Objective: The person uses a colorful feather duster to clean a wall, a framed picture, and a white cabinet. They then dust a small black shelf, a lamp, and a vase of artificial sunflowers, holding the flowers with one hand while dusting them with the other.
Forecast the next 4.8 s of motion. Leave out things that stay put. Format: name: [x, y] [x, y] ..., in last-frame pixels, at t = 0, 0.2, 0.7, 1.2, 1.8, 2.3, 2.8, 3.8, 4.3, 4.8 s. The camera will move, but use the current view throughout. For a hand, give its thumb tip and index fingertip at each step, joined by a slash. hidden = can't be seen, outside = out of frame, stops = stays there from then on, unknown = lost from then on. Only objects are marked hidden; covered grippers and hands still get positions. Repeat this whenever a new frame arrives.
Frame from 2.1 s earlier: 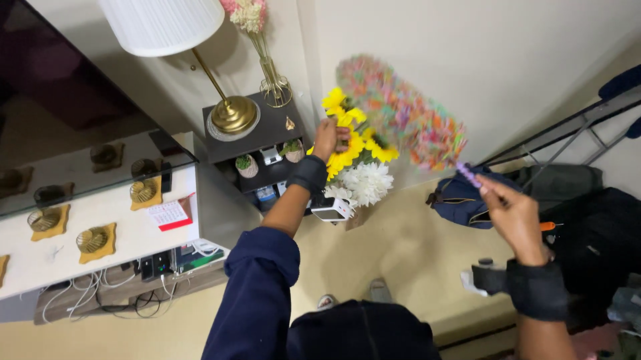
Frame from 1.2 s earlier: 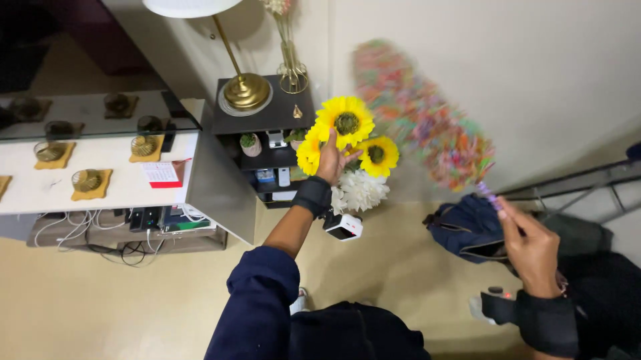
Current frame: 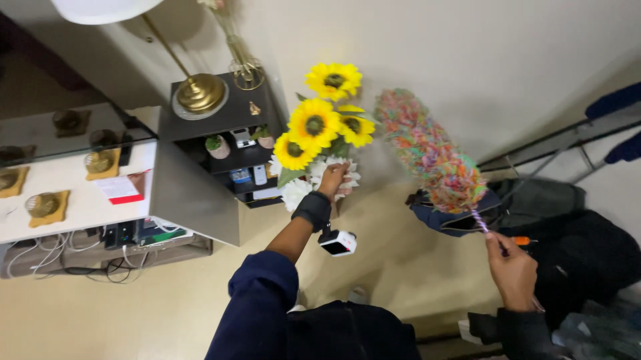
multicolored feather duster: [437, 160] [437, 165] [443, 160] [415, 170] [382, 183] [379, 189] [410, 175] [355, 196] [368, 179] [377, 171]
bunch of artificial sunflowers: [324, 118] [318, 114] [320, 113] [303, 118] [289, 127] [283, 129] [293, 135] [334, 108] [339, 106] [348, 105]
left hand: [347, 163]/[342, 164] [355, 152]/[338, 150] [359, 125]/[335, 129] [329, 153]/[327, 142] [317, 171]/[315, 161] [309, 177]/[309, 164] [310, 177]/[309, 165] [277, 153]/[285, 149] [311, 136]/[316, 128] [322, 142]/[321, 131]
right hand: [491, 235]/[495, 234] [491, 238]/[497, 235] [497, 242]/[500, 239] [484, 238]/[487, 232] [453, 236]/[455, 232] [444, 240]/[447, 233] [457, 236]/[461, 231] [436, 235]/[439, 231] [442, 232]/[439, 219] [441, 229]/[437, 219]

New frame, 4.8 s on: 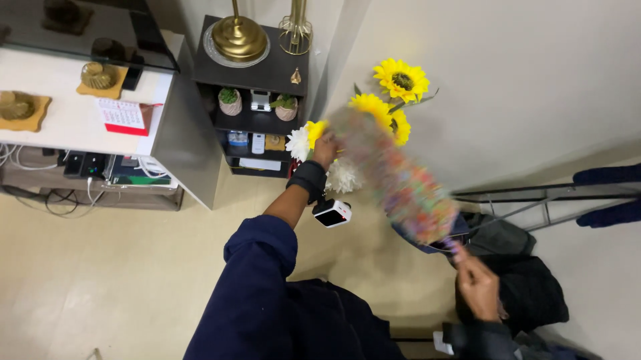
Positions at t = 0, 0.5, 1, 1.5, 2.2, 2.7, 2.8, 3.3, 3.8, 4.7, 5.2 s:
multicolored feather duster: [403, 185] [433, 157] [449, 148] [418, 202] [364, 117] [422, 192] [440, 193] [428, 146] [417, 178] [381, 156] [432, 173]
bunch of artificial sunflowers: [379, 108] [361, 110] [361, 113] [366, 102] [369, 106] [352, 106] [351, 105] [354, 123] [356, 111] [404, 118] [410, 125]
left hand: [341, 137]/[342, 125] [338, 138]/[338, 133] [341, 139]/[339, 132] [350, 111]/[345, 105] [342, 136]/[344, 130] [325, 122]/[324, 117] [325, 122]/[324, 118] [337, 134]/[335, 126] [311, 133]/[308, 132] [347, 156]/[340, 149] [358, 156]/[353, 150]
right hand: [455, 259]/[454, 248] [471, 243]/[472, 228] [484, 243]/[487, 229] [481, 279]/[479, 266] [421, 196]/[416, 179] [470, 260]/[466, 246] [484, 272]/[482, 257] [473, 239]/[473, 224] [478, 253]/[479, 242] [424, 226]/[426, 214] [471, 251]/[473, 238]

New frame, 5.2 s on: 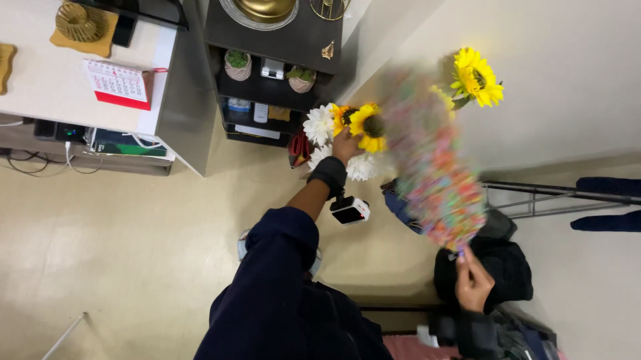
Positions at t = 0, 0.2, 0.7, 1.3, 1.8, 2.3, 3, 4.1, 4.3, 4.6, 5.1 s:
multicolored feather duster: [439, 170] [410, 200] [363, 142] [421, 240] [464, 206] [370, 226] [370, 153] [355, 167] [329, 184] [328, 182] [315, 180]
bunch of artificial sunflowers: [421, 108] [416, 106] [407, 95] [379, 105] [412, 88] [412, 88] [412, 88] [390, 111] [385, 121] [382, 126] [372, 124]
left hand: [359, 134]/[354, 125] [346, 128]/[349, 123] [334, 152]/[335, 147] [315, 129]/[313, 123] [311, 138]/[314, 140] [283, 124]/[280, 116] [294, 94]/[300, 91] [302, 144]/[301, 144] [296, 149]/[295, 149] [293, 152]/[291, 153] [287, 156]/[287, 149]
right hand: [464, 256]/[468, 244] [458, 273]/[458, 262] [416, 214]/[416, 203] [459, 296]/[459, 284] [466, 266]/[469, 255] [428, 261]/[432, 259] [401, 223]/[403, 222] [383, 239]/[381, 227] [383, 245]/[378, 234] [388, 238]/[384, 227] [376, 230]/[375, 222]

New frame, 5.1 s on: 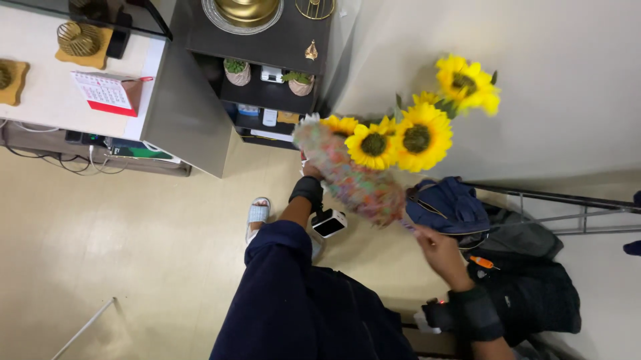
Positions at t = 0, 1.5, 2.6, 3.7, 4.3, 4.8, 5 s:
multicolored feather duster: [356, 182] [353, 216] [401, 196] [459, 179] [445, 175] [448, 187] [462, 171]
bunch of artificial sunflowers: [416, 124] [404, 111] [411, 100] [352, 82] [340, 94] [351, 82] [349, 75]
left hand: [328, 156]/[328, 148] [260, 141]/[262, 140] [403, 141]/[412, 135] [369, 100]/[370, 93] [336, 118]/[331, 119] [348, 99]/[332, 108] [350, 98]/[345, 102]
right hand: [418, 234]/[417, 226] [411, 237]/[406, 232] [435, 205]/[434, 207] [499, 208]/[495, 206] [476, 202]/[477, 201] [511, 213]/[510, 209] [525, 210]/[525, 205]

